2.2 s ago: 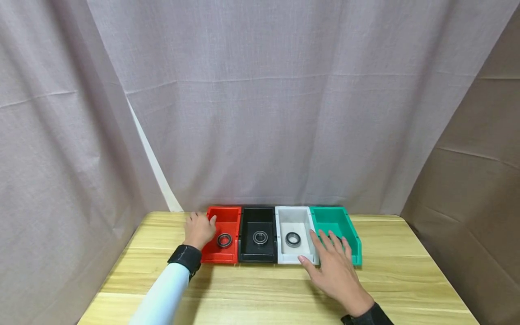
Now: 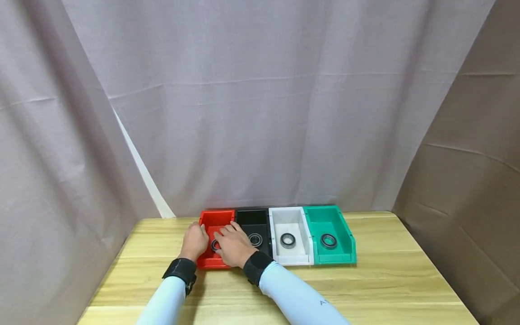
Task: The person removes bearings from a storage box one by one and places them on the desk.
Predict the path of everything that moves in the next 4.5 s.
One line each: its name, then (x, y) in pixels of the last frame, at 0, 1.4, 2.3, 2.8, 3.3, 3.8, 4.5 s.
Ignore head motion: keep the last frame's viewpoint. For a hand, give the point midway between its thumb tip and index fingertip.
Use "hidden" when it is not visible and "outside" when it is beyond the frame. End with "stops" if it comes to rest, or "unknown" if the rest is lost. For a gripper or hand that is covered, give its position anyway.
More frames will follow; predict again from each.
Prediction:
metal ball bearing with black seal: (218, 246) hidden (214, 244) (213, 246) (211, 252) (210, 259) (209, 271)
right hand: (225, 240) (228, 246) (225, 247) (221, 247) (219, 251) (218, 258) (216, 270)

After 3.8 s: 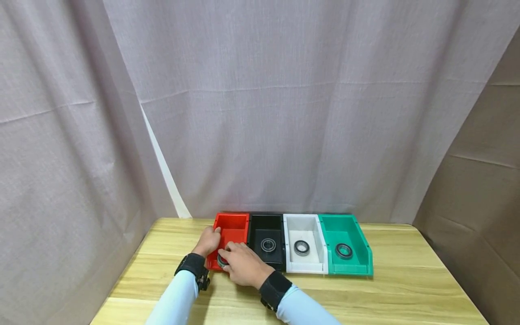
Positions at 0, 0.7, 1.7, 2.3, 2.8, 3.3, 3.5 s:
metal ball bearing with black seal: (223, 260) (222, 272) (219, 296) (218, 296) (218, 296) (220, 296) (222, 295)
right hand: (231, 259) (229, 272) (228, 298) (228, 301) (228, 301) (228, 299) (232, 291)

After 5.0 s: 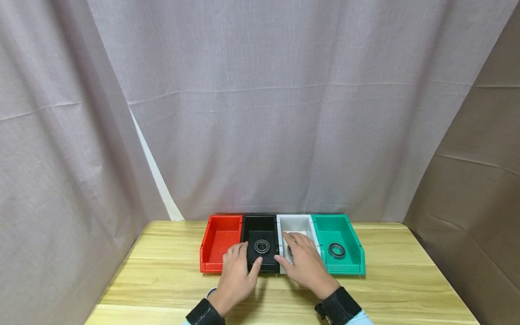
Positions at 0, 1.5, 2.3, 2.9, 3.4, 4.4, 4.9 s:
left hand: (263, 249) (253, 232) stops
right hand: (288, 243) (282, 244) (278, 246) (267, 244) (268, 250) stops

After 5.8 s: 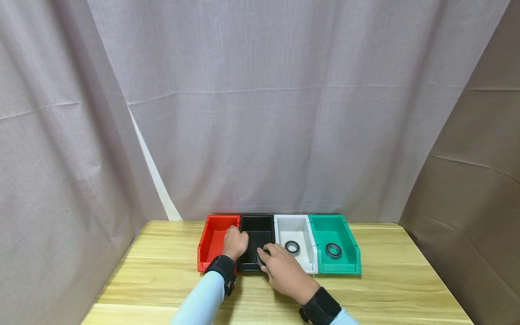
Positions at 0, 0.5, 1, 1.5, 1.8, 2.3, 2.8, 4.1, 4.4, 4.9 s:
metal ball bearing with black seal: (262, 258) (262, 266) (256, 280) (253, 292) (253, 292) (252, 293) (254, 291) hidden hidden (256, 291)
left hand: (250, 232) (250, 232) (250, 231) (250, 231) (250, 231) (250, 230) (251, 230) (276, 253) (280, 256) (283, 237)
right hand: (267, 257) (267, 263) (261, 280) (259, 295) (259, 295) (259, 296) (259, 289) (312, 242) stops

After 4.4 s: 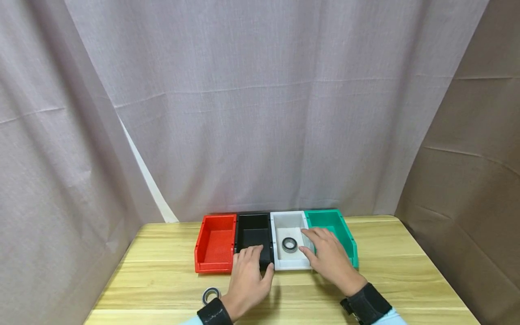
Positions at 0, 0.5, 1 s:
left hand: (277, 253) (279, 234) (283, 221)

